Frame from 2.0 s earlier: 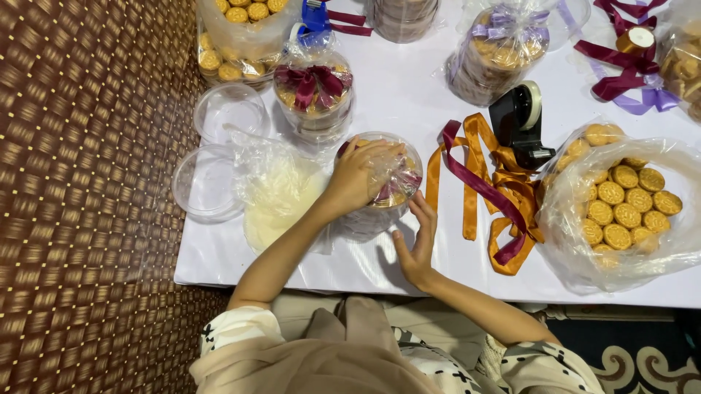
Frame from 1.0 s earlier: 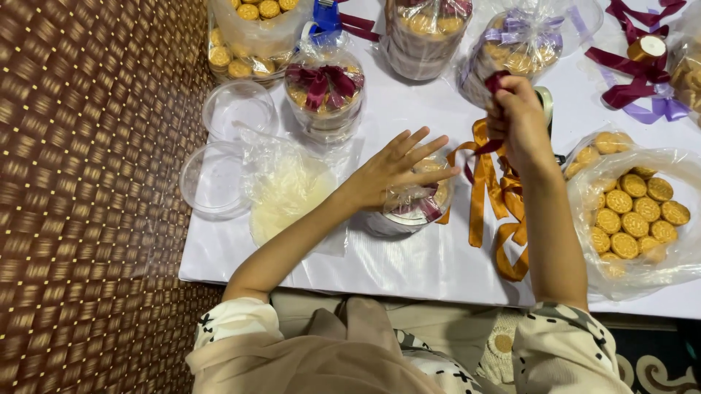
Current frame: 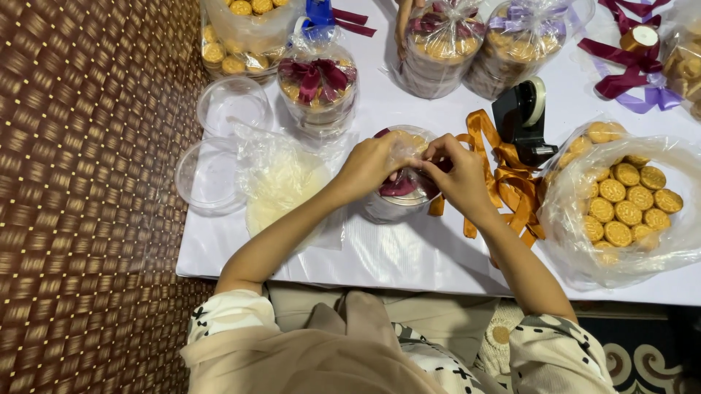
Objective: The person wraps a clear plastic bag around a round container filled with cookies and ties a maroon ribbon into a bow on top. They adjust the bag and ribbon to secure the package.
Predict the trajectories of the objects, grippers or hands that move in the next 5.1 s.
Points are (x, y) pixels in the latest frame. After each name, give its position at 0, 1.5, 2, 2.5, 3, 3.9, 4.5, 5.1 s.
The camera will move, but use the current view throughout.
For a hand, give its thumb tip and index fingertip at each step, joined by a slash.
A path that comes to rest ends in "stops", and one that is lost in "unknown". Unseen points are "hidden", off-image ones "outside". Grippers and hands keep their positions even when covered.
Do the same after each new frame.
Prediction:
maroon satin ribbon: (407, 175) (401, 210) (422, 204) (409, 204) (407, 218) (407, 213) (403, 200) (403, 204)
left hand: (414, 162)/(399, 155) (404, 226)/(398, 217) (423, 231)/(422, 234) (417, 225)/(418, 225) (399, 223)/(400, 230) (407, 210)/(401, 225) (411, 207)/(406, 219) (405, 208)/(405, 198)
right hand: (413, 163)/(427, 155) (404, 218)/(398, 216) (434, 215)/(443, 214) (406, 235)/(409, 220) (401, 231)/(404, 219) (438, 218)/(431, 219) (416, 195)/(432, 174) (404, 212)/(402, 190)

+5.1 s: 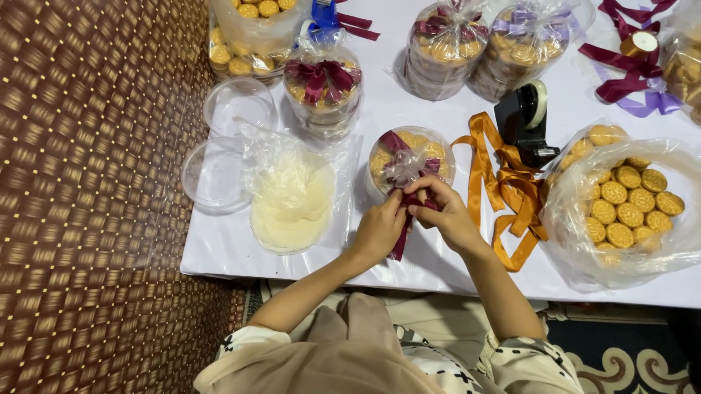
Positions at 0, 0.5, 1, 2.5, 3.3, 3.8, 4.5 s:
maroon satin ribbon: (409, 202) (418, 190) (413, 174) (420, 164) (420, 181) (417, 173) (419, 171)
left hand: (410, 208)/(410, 197) (407, 206)/(400, 208) (370, 175)/(366, 175) (423, 152)/(428, 160) (419, 181)/(420, 181) (413, 159)/(418, 159) (415, 170)/(416, 167)
right hand: (409, 211)/(408, 189) (453, 183)/(457, 185) (474, 161)/(481, 159) (473, 133)/(456, 120) (420, 186)/(424, 186) (431, 176)/(431, 180) (428, 168)/(436, 168)

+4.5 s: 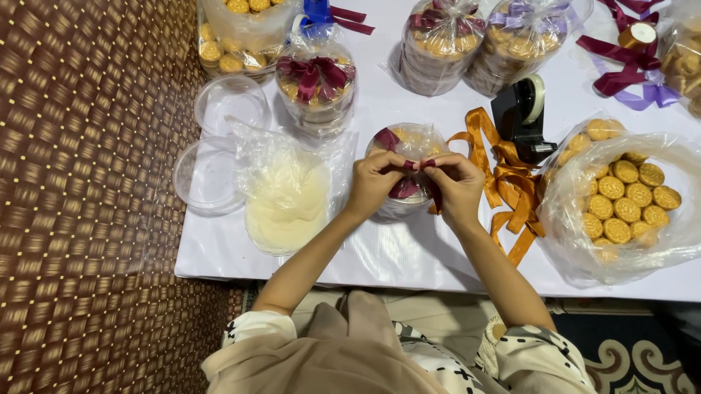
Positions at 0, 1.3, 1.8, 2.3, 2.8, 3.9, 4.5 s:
left hand: (410, 170)/(411, 167) (417, 183)/(415, 169) (417, 166)/(412, 160) (417, 167)/(422, 145) (411, 168)/(428, 157) (409, 171)/(408, 165) (391, 176)/(386, 168)
right hand: (422, 167)/(431, 167) (414, 175)/(427, 171) (410, 176)/(418, 177) (413, 173)/(425, 173) (412, 175)/(423, 173) (409, 168)/(419, 163) (425, 171)/(433, 173)

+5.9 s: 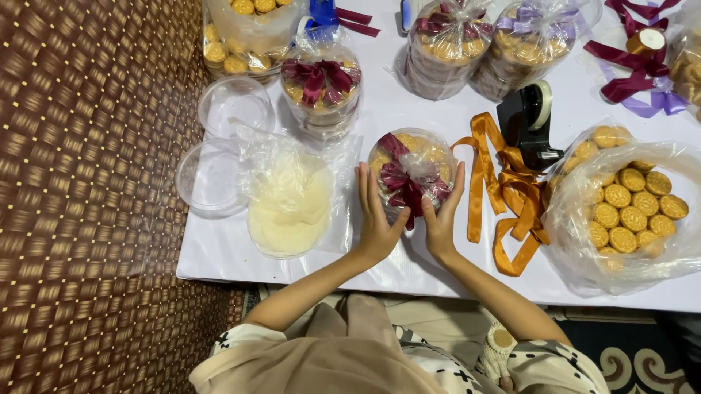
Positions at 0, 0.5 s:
round cookie container wrapped in clear plastic: (411, 175) (405, 113)
maroon satin ribbon: (410, 187) (403, 114)
left hand: (407, 205)/(372, 169) (399, 132)/(358, 94)
right hand: (423, 194)/(466, 163) (411, 127)/(456, 104)

